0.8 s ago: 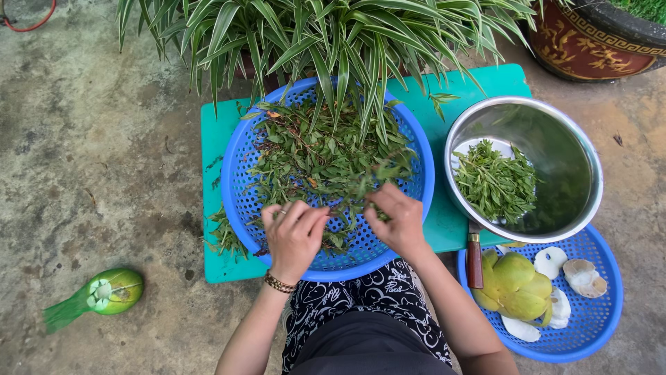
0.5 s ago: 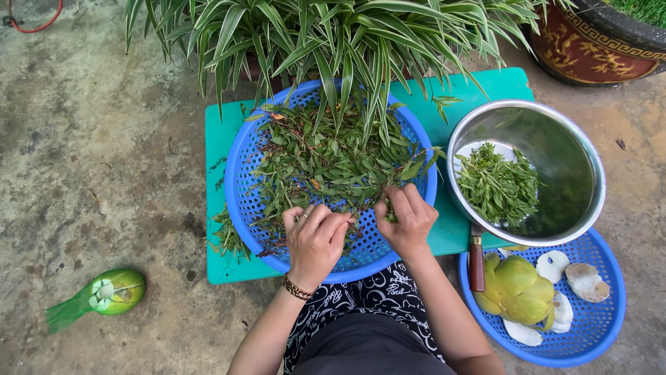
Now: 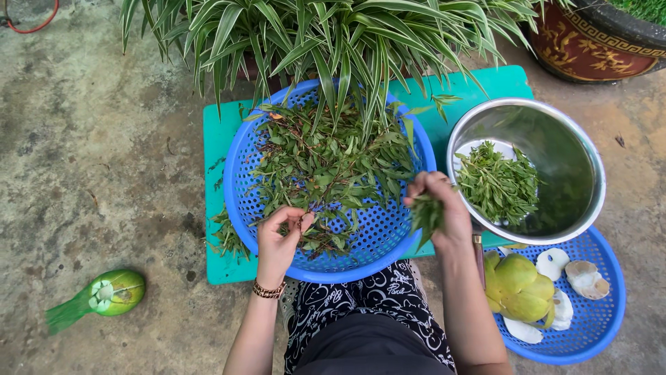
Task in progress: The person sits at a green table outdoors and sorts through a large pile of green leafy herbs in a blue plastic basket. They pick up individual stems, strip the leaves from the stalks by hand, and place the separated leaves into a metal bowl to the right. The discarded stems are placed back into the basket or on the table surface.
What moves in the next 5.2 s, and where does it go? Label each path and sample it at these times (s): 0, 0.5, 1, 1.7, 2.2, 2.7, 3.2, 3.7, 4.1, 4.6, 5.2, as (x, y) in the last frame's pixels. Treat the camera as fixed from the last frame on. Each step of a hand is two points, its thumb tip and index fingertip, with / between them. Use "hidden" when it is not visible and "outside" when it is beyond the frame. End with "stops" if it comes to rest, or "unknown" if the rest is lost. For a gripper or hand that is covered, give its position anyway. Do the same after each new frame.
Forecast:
handful of green herb leaves: (426, 216) (371, 219) (422, 193) (387, 212) (398, 203) (455, 193) (408, 190) (397, 199) (387, 196) (439, 154) (403, 179)
long reddish herb stem: (331, 198) (332, 212) (340, 212) (339, 212) (343, 215) (319, 216) (323, 216) (317, 218) (309, 211) (314, 207) (316, 198)
left hand: (305, 221)/(305, 217) (317, 227)/(310, 223) (324, 234)/(320, 233) (318, 241)/(312, 237) (325, 240)/(322, 238) (280, 246)/(278, 243) (276, 249)/(270, 245) (265, 247)/(260, 246) (250, 233)/(245, 230) (272, 231)/(268, 230) (268, 233)/(262, 232)
right hand: (429, 177)/(434, 194) (351, 220)/(349, 208) (401, 187)/(398, 191) (391, 214)/(364, 190) (389, 185)/(385, 180) (455, 159)/(454, 166) (387, 202)/(381, 186) (387, 208)/(386, 195) (377, 202)/(371, 191) (421, 146)/(418, 148) (378, 176)/(374, 173)

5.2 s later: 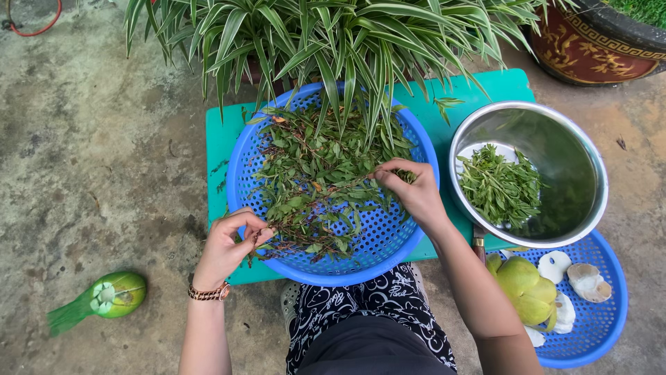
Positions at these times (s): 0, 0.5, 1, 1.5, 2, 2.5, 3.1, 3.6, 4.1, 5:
handful of green herb leaves: (405, 179) (433, 197) (423, 213) (419, 210) (415, 215) (387, 216) (399, 208) (376, 218) (414, 212) (392, 202)
long reddish herb stem: (317, 199) (309, 227) hidden hidden hidden hidden hidden hidden hidden hidden
herb sprig with a yellow leaf: (317, 186) (317, 186) (326, 186) (333, 185) (358, 191) (351, 211) (343, 230) (341, 234) (319, 251) (319, 251)
left hand: (270, 234)/(263, 233) (283, 234)/(291, 233) (317, 181)/(317, 183) (325, 181)/(324, 182) (339, 207)/(338, 200) (338, 212)/(333, 209) (334, 219)/(339, 220) (337, 228)/(335, 226) (318, 223)/(314, 216) (339, 214)/(338, 209)
right hand: (380, 177)/(375, 173) (437, 161)/(435, 170) (406, 188)/(407, 190) (398, 198)/(398, 199) (389, 204)/(390, 194) (374, 215)/(373, 205) (377, 207)/(375, 201) (359, 216)/(357, 213) (412, 191)/(408, 195) (370, 199)/(370, 185)

